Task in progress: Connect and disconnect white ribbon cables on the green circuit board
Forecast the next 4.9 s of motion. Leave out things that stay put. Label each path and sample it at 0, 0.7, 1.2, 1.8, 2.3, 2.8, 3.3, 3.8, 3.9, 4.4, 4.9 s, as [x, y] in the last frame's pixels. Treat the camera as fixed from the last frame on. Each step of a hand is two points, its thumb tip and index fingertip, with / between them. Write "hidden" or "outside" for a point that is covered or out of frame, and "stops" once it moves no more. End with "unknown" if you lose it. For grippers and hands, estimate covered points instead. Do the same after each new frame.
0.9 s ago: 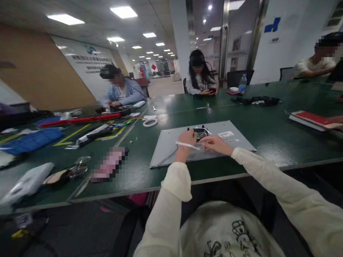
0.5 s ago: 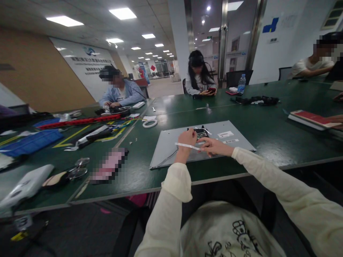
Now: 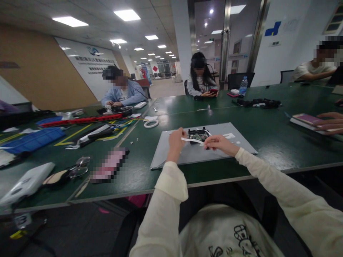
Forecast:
grey flat display panel: [203, 145] [203, 145] [203, 145] [203, 145] [203, 145] [203, 145] [203, 145] [205, 142] [211, 140] [238, 133] [261, 132]
green circuit board with attached cables: [198, 136] [198, 136] [198, 136] [198, 136] [198, 136] [198, 136] [198, 136] [201, 135] [205, 133] [233, 126] [255, 125]
loose white ribbon strip: [192, 141] [179, 141] [182, 143] [182, 144] [183, 145] [181, 144] [181, 143] [182, 137] [186, 133] [218, 121] [240, 119]
left hand: [185, 133]/[184, 135] [172, 136]/[174, 135] [179, 141]/[181, 137] [182, 143]/[182, 136] [183, 145]/[183, 135] [183, 146]/[182, 135] [183, 148]/[184, 138] [173, 135]/[172, 131] [171, 134]/[172, 132] [176, 135]/[176, 133] [178, 137]/[177, 135]
right hand: [207, 146]/[205, 146] [185, 149]/[183, 148] [186, 148]/[184, 149] [185, 149]/[185, 152] [186, 152]/[185, 154] [186, 152]/[183, 152] [182, 169]/[172, 157] [182, 160]/[175, 152] [183, 153]/[178, 147] [205, 129]/[204, 124] [224, 123]/[225, 119]

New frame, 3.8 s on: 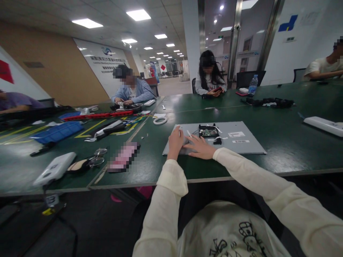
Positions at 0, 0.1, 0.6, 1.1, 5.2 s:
grey flat display panel: [213, 138] [218, 137] [245, 132] [270, 131] [277, 127]
green circuit board with attached cables: [208, 132] [213, 130] [240, 124] [264, 124] hidden
loose white ribbon strip: [189, 133] [193, 130] [225, 119] [248, 117] hidden
left hand: [181, 131]/[180, 127] [180, 130]/[180, 128] [184, 131]/[183, 129] [186, 133]/[185, 131] [186, 138]/[188, 134]
right hand: [190, 155]/[183, 148] [191, 149]/[185, 142] [212, 126]/[211, 122] [231, 121]/[233, 117] unknown

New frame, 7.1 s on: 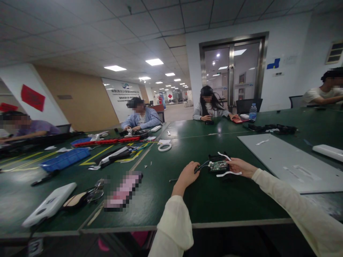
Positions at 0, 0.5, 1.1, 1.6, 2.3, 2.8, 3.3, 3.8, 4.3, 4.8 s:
loose white ribbon strip: [262, 142] [262, 142] [262, 142] [262, 142] [260, 139] [237, 130] [193, 166] [198, 172] [200, 175] [202, 175]
left hand: [199, 172]/[201, 167] [198, 171]/[200, 169] [197, 171]/[199, 169] [198, 170]/[200, 168] [198, 171]/[201, 170] [200, 169]/[202, 168] [205, 159]/[206, 157] [212, 166]/[213, 161] [218, 168]/[214, 161] [220, 173]/[214, 162]
right hand: [226, 162]/[225, 161] [229, 161]/[229, 160] [250, 147]/[251, 142] unknown

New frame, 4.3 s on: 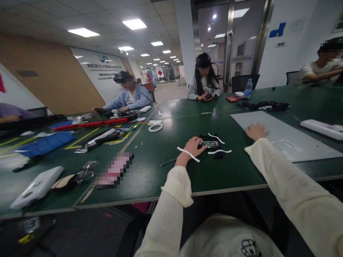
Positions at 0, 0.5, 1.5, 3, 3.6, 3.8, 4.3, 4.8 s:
grey flat display panel: [280, 133] [281, 134] [224, 142] hidden [203, 149] stops
green circuit board with attached cables: [210, 143] [209, 145] [203, 132] [203, 142] stops
loose white ribbon strip: [188, 153] [190, 153] [183, 149] [183, 151] stops
left hand: [206, 146]/[203, 140] [209, 150]/[203, 141] [201, 140]/[196, 134] [202, 149]/[196, 141] stops
right hand: [245, 126]/[248, 124] [245, 128]/[248, 128] [209, 155]/[204, 147] unknown

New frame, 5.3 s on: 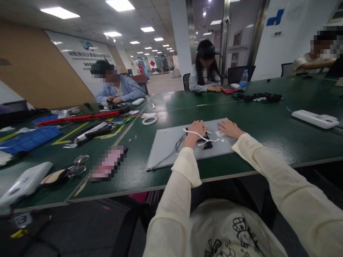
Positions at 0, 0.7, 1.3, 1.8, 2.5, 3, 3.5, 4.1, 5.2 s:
loose white ribbon strip: [196, 133] [196, 137] [196, 135] [195, 136] [194, 145] [195, 150] [194, 151] [186, 128] [173, 136]
left hand: [207, 127]/[204, 122] [204, 127]/[201, 129] [203, 128]/[201, 131] [204, 128]/[201, 131] [205, 135]/[204, 141] [205, 142]/[201, 146] [202, 143]/[200, 146] [201, 146]/[201, 146] [171, 151]/[172, 145]
right hand: [220, 128]/[218, 123] [212, 131]/[206, 128] [211, 138]/[205, 131] [215, 138]/[208, 134] [210, 135]/[212, 142] [214, 140]/[218, 142] [206, 148]/[202, 141] [190, 126]/[188, 126] [178, 141]/[174, 141]

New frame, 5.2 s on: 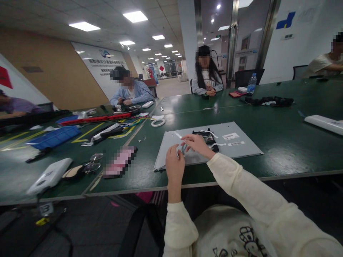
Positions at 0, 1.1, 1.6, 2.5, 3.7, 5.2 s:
grey flat display panel: [207, 144] [207, 144] [207, 144] [207, 144] [212, 141] [271, 132]
green circuit board with attached cables: [203, 138] [203, 138] [203, 138] [203, 138] [208, 136] [265, 126]
loose white ribbon strip: [181, 137] [186, 146] [186, 147] [187, 146] [188, 144] [245, 119]
left hand: [178, 151]/[180, 145] [186, 147]/[185, 146] [186, 149]/[184, 143] [188, 154]/[187, 145] [188, 167]/[186, 158] [188, 169]/[187, 162]
right hand: [186, 142]/[181, 142] [189, 152]/[186, 152] [191, 151]/[188, 148] [193, 172]/[189, 164] [195, 159]/[190, 145] [236, 124]/[241, 120]

